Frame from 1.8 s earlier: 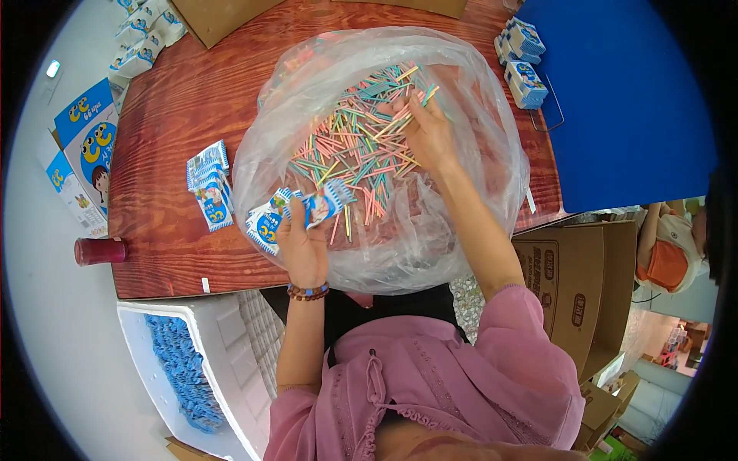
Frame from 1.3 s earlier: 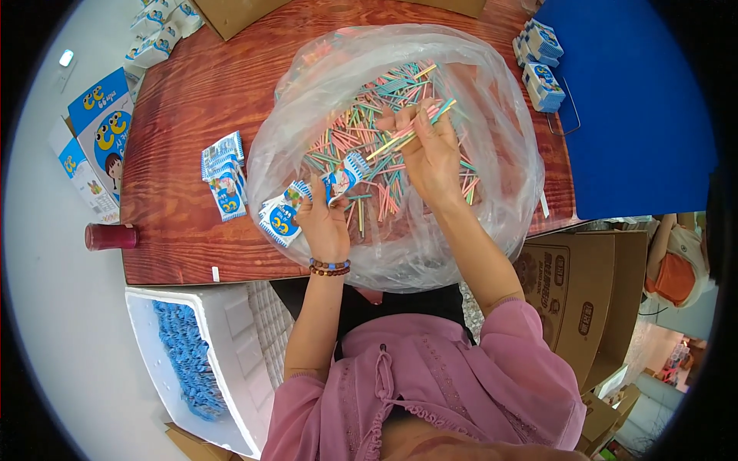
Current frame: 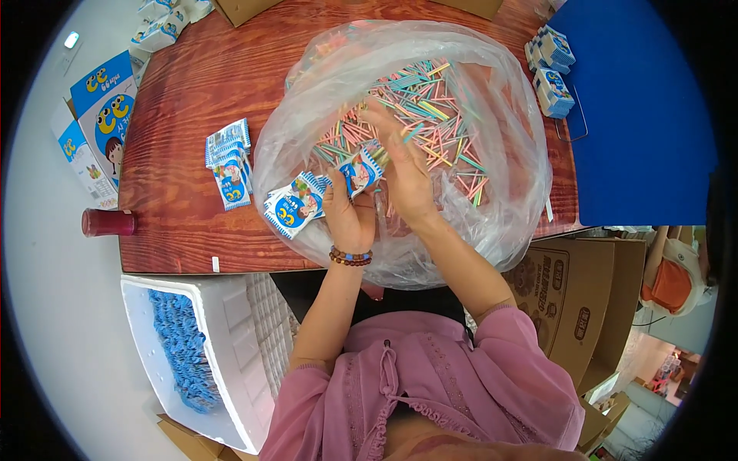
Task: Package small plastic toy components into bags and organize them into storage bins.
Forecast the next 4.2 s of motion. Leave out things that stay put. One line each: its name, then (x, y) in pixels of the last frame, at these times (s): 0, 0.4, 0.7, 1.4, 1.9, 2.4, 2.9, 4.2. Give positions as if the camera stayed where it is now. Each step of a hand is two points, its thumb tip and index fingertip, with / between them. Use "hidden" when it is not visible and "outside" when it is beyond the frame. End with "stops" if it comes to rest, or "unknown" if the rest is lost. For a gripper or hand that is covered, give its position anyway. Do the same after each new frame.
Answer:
blue and white cartoon packet: (359, 173) (358, 170) (342, 173) (347, 175) (347, 178) (345, 175) (365, 142) (233, 191)
yellow plastic stick: hidden hidden hidden (428, 95) (362, 155) hidden hidden hidden
left hand: (331, 171)/(346, 159) (331, 171)/(346, 160) (322, 173)/(337, 162) (322, 179)/(334, 169) (321, 179)/(335, 166) (315, 180)/(332, 159) (315, 181)/(303, 162) (278, 206)/(256, 194)
right hand: (391, 137)/(362, 117) (384, 143)/(362, 117) (392, 123)/(384, 102) (428, 109)/(431, 105) (367, 161)/(361, 155) (368, 166)/(365, 150) (378, 147)/(378, 134) (308, 181)/(314, 169)

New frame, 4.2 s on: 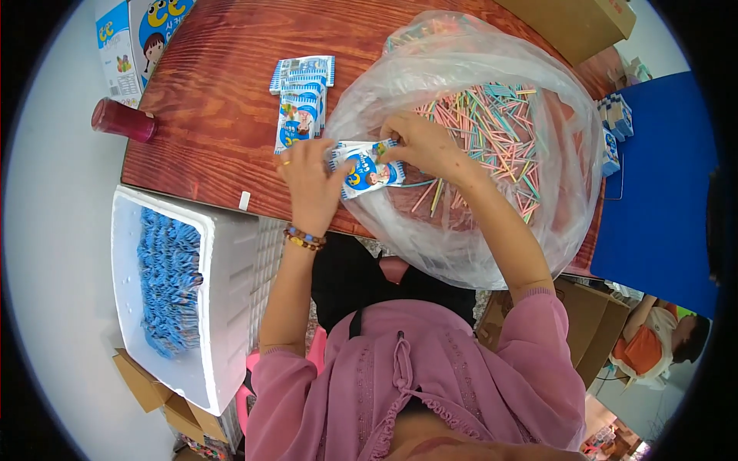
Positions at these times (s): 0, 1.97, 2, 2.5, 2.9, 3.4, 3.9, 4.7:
blue and white cartoon packet: (368, 171) (407, 173) (408, 173) (418, 177) (401, 179) (397, 179) (404, 180) (422, 178)
left hand: (340, 160)/(321, 140) (375, 166)/(378, 161) (376, 165)/(379, 160) (382, 167)/(391, 165) (366, 174)/(372, 168) (364, 176)/(369, 168) (369, 176)/(374, 167) (389, 170)/(393, 164)
right hand: (383, 146)/(392, 136) (465, 168)/(455, 159) (459, 176)/(452, 162) (468, 175)/(457, 168) (488, 134)/(500, 120) (492, 143)/(495, 126) (507, 128)/(504, 125) (518, 130)/(506, 123)

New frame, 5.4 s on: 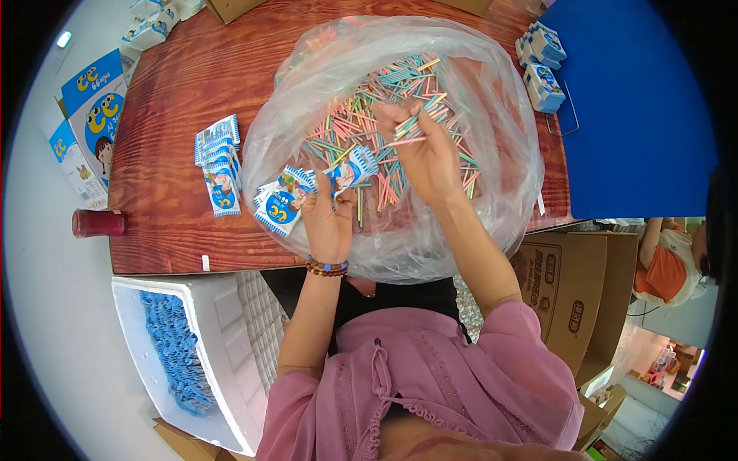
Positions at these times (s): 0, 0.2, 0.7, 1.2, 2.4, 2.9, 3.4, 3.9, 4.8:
blue and white cartoon packet: (351, 172) (350, 174) (347, 177) (335, 175) (268, 186) (225, 195) stops
blue and white cartoon packet: (284, 202) (284, 202) (284, 202) (284, 202) (284, 202) (284, 202) (286, 200) (259, 190) (307, 194)
bunch of pastel plastic sticks: (419, 120) (403, 131) (385, 143) hidden hidden hidden hidden hidden hidden
left hand: (321, 178)/(329, 175) (320, 177)/(330, 174) (317, 178)/(328, 171) (312, 177)/(326, 160) (264, 195)/(260, 185) (233, 210)/(209, 199) (277, 204)/(266, 206) (263, 196)/(261, 191) (299, 196)/(297, 188)
right hand: (424, 109)/(408, 111) (409, 123)/(390, 123) (378, 151)/(359, 135) (368, 152)/(333, 133) (277, 174)/(286, 171) (258, 167)/(264, 159) (299, 175)/(303, 164) (288, 167)/(287, 168) (328, 191)/(328, 187)

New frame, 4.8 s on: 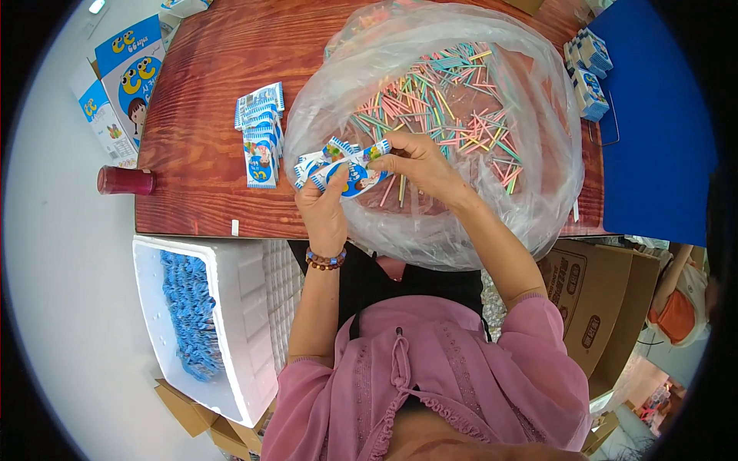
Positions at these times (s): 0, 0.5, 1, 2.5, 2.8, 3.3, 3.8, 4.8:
blue and white cartoon packet: (352, 166) (358, 167) (369, 168) (371, 179) (371, 179) (368, 178) (392, 164) (394, 160)
left hand: (341, 168)/(340, 161) (325, 163)/(330, 157) (336, 164)/(343, 158) (336, 173)/(340, 165) (336, 174)/(341, 164) (335, 172)/(341, 163) (359, 157)/(369, 148) (361, 155)/(373, 141)
right hand: (372, 166)/(372, 163) (397, 174)/(388, 154) (416, 143)/(406, 140) (468, 79)/(461, 77) (462, 81)/(458, 85) (461, 86)/(458, 81) (476, 79)/(469, 77) (427, 135)/(398, 127)

